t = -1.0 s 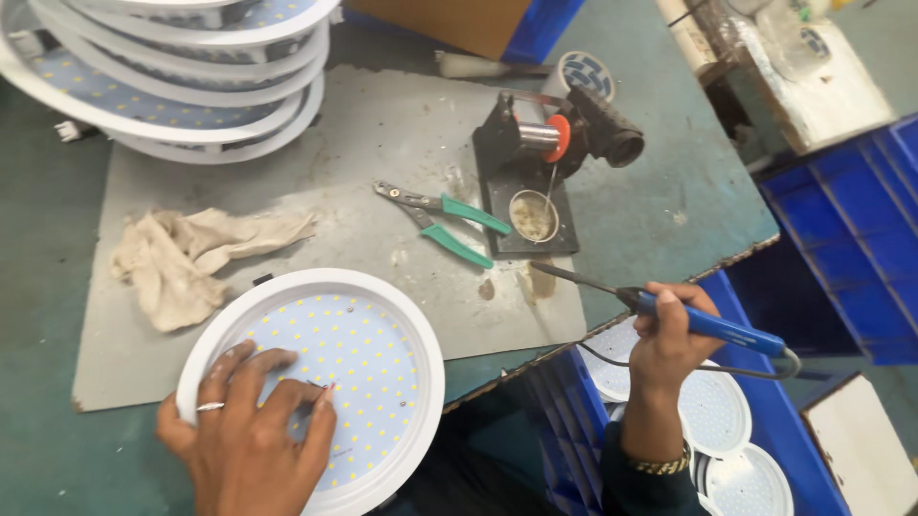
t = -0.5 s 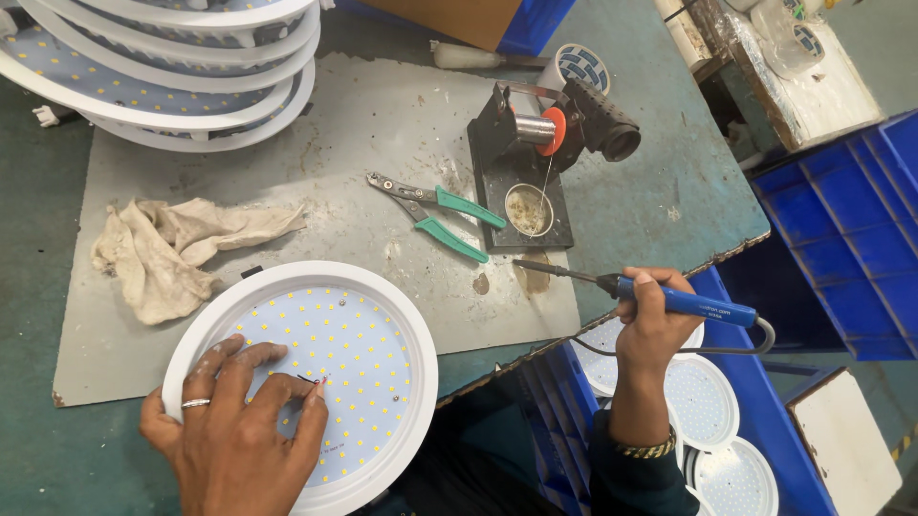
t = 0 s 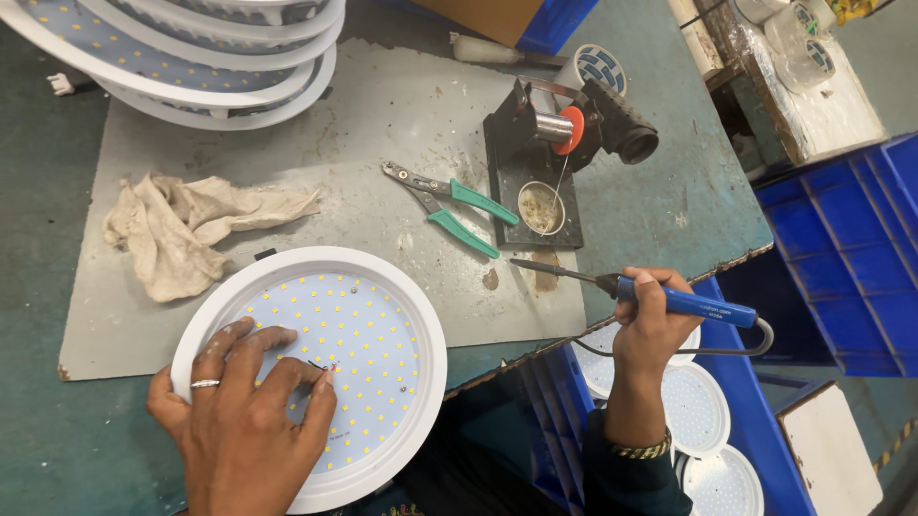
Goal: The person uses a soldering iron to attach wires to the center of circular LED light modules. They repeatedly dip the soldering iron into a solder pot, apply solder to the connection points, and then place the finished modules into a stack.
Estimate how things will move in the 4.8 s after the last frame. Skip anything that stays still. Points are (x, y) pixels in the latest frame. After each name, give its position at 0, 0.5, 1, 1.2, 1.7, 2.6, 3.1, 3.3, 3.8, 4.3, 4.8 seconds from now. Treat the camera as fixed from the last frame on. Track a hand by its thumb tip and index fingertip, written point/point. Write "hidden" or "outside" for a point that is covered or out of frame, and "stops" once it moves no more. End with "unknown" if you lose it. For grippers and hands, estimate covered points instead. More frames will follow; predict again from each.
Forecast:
blue-handled soldering iron: (648, 295) (680, 316) (523, 344) (497, 349) (512, 347) (504, 348) (495, 346) (506, 346) (498, 344) (539, 321) (647, 295)
round white LED light module: (308, 380) (313, 381) (314, 386) (315, 385) (315, 383) (314, 386) (313, 386) (313, 386) (313, 385) (302, 398) (328, 387)
left hand: (323, 384)/(307, 387) (325, 384)/(310, 382) (319, 389)/(308, 383) (319, 388)/(308, 385) (320, 389)/(310, 388) (320, 391)/(310, 387) (319, 391)/(309, 390) (319, 391)/(309, 390) (317, 391)/(309, 386) (285, 455)/(264, 415) (290, 486)/(262, 482)
right hand: (643, 276)/(631, 278) (707, 306)/(678, 309) (533, 329)/(519, 327) (504, 334)/(495, 333) (515, 329)/(508, 328) (509, 328)/(504, 329) (500, 332)/(496, 332) (513, 328)/(507, 326) (507, 327)/(499, 327) (558, 306)/(541, 308) (668, 295)/(645, 282)

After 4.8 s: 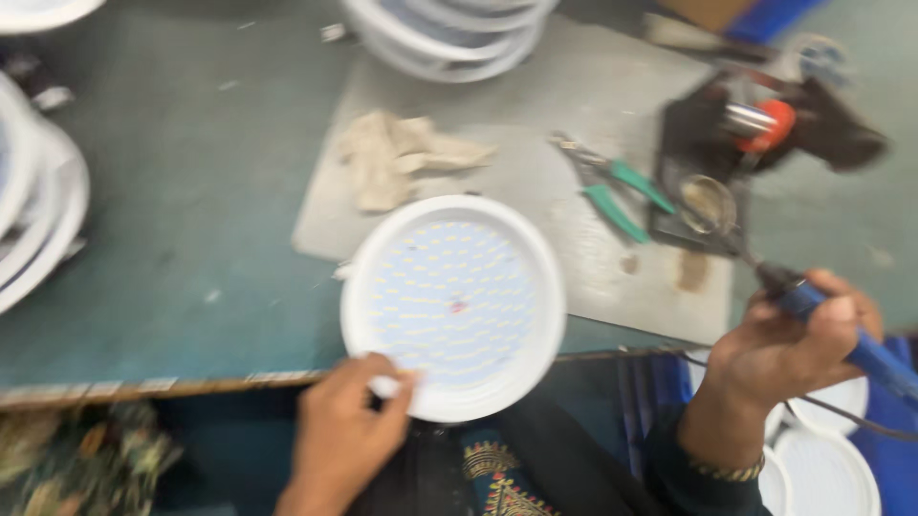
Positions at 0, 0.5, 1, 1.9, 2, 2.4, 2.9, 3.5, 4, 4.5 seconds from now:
blue-handled soldering iron: (810, 305) outside (842, 183) stops
green-handled wire cutters: (607, 182) (607, 182) (607, 182) (601, 235) (592, 291) (596, 348) (611, 362) (615, 370) stops
round white LED light module: (453, 308) (423, 289) (400, 290) (408, 284) (405, 289) (412, 290) (455, 311) (464, 307) stops
left hand: (408, 377)/(388, 366) (384, 253)/(381, 212) (409, 279)/(411, 269) (415, 286)/(420, 282) (411, 289)/(416, 285) (409, 287)/(415, 287) (453, 307)/(458, 305) (465, 310)/(470, 314) stops
right hand: (839, 313)/(809, 295) outside (630, 219)/(639, 176) (589, 230)/(547, 226) (560, 293)/(513, 268) (535, 392)/(508, 331) (551, 390)/(512, 348) (576, 387)/(544, 360) (573, 391)/(540, 362) (559, 390)/(540, 366)

